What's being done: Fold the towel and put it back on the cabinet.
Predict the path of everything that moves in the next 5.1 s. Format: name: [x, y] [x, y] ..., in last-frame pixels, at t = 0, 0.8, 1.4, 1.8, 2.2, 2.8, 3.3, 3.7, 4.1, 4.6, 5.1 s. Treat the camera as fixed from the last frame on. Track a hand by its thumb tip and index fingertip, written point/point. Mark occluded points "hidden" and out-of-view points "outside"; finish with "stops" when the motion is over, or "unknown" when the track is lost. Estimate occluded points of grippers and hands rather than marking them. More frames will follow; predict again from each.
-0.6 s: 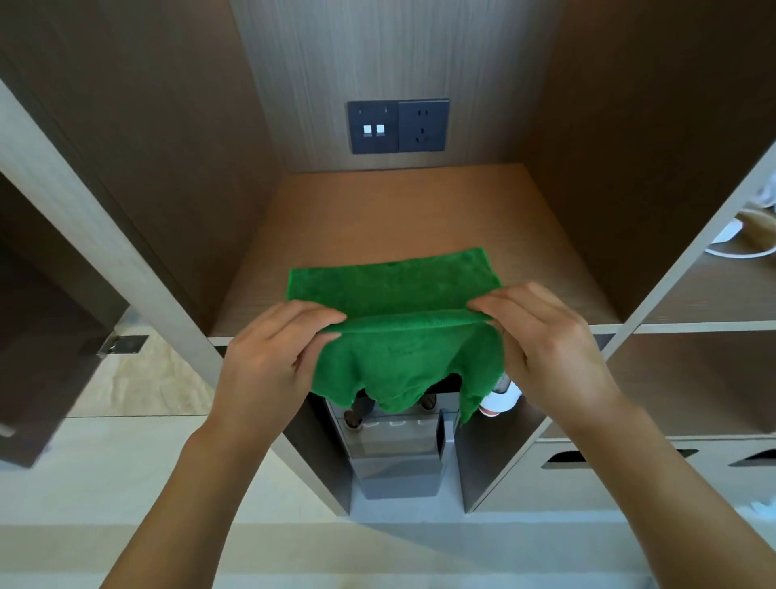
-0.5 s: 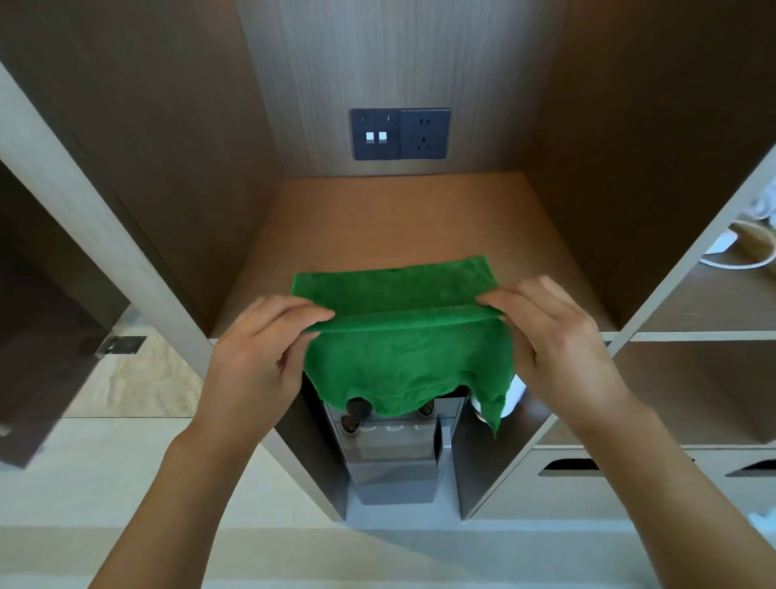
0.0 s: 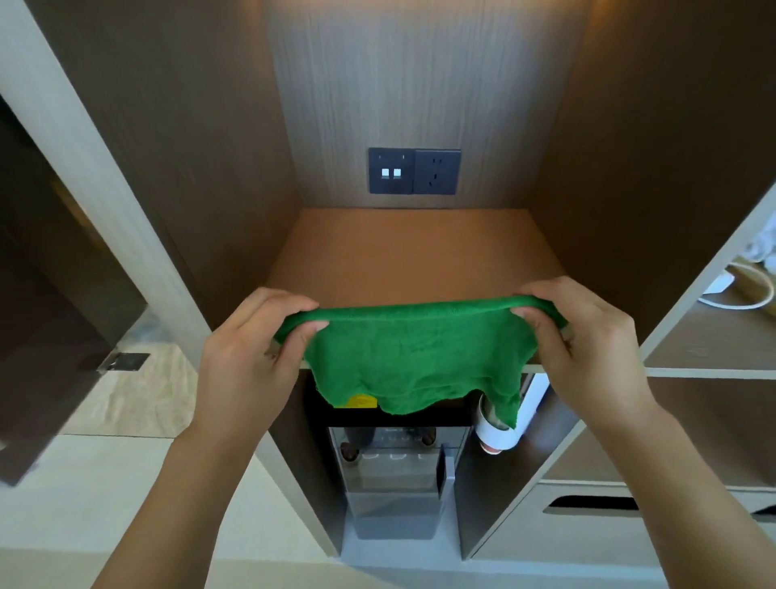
green towel: [418, 347] [413, 330] [400, 311] [393, 324] [405, 342] [415, 349] [416, 359] [430, 358] [426, 323] [416, 297] [453, 260]
left hand: [313, 317]/[309, 306] [365, 307]/[372, 296] [358, 322]/[381, 306] [363, 322]/[375, 315] [379, 340]/[387, 326] [384, 369]/[394, 331] [378, 368]/[381, 342] [367, 327]/[379, 310] [370, 284]/[378, 251] [395, 329]/[410, 305] [421, 287]/[449, 268]
right hand: [528, 303]/[523, 295] [458, 293]/[455, 281] [444, 306]/[426, 287] [397, 322]/[414, 295] [420, 332]/[420, 294] [458, 367]/[447, 329] [463, 372]/[455, 338] [488, 331]/[480, 315] [462, 287]/[466, 254] [441, 333]/[428, 312] [481, 286]/[464, 271]

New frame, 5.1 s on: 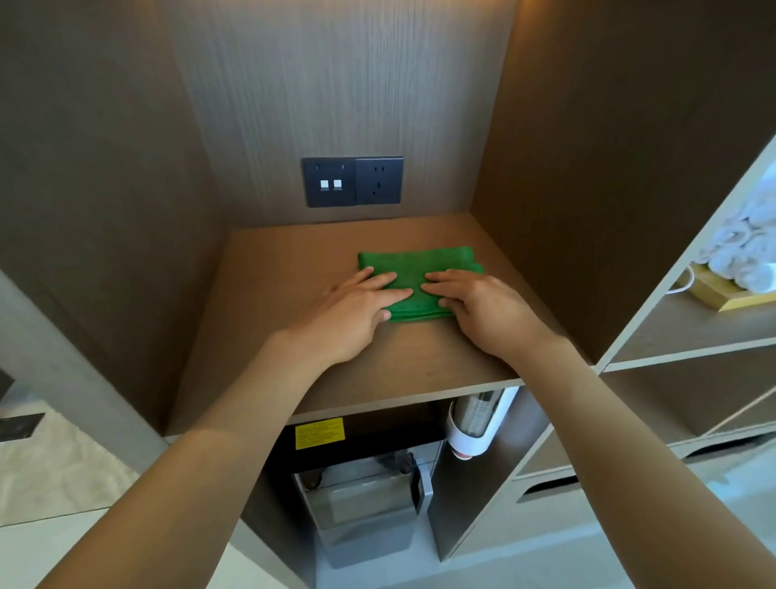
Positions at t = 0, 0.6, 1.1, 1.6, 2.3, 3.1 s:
green towel: [416, 277] [448, 242] [452, 230] [450, 225] [450, 226] [460, 231]
left hand: [384, 307]/[410, 283] [421, 284]/[434, 263] [440, 280]/[435, 253] [438, 272]/[431, 248] [436, 274]/[423, 245] [389, 340]/[372, 310]
right hand: [446, 299]/[426, 285] [463, 276]/[452, 247] [445, 271]/[452, 245] [445, 265]/[450, 240] [444, 265]/[453, 243] [444, 297]/[443, 281]

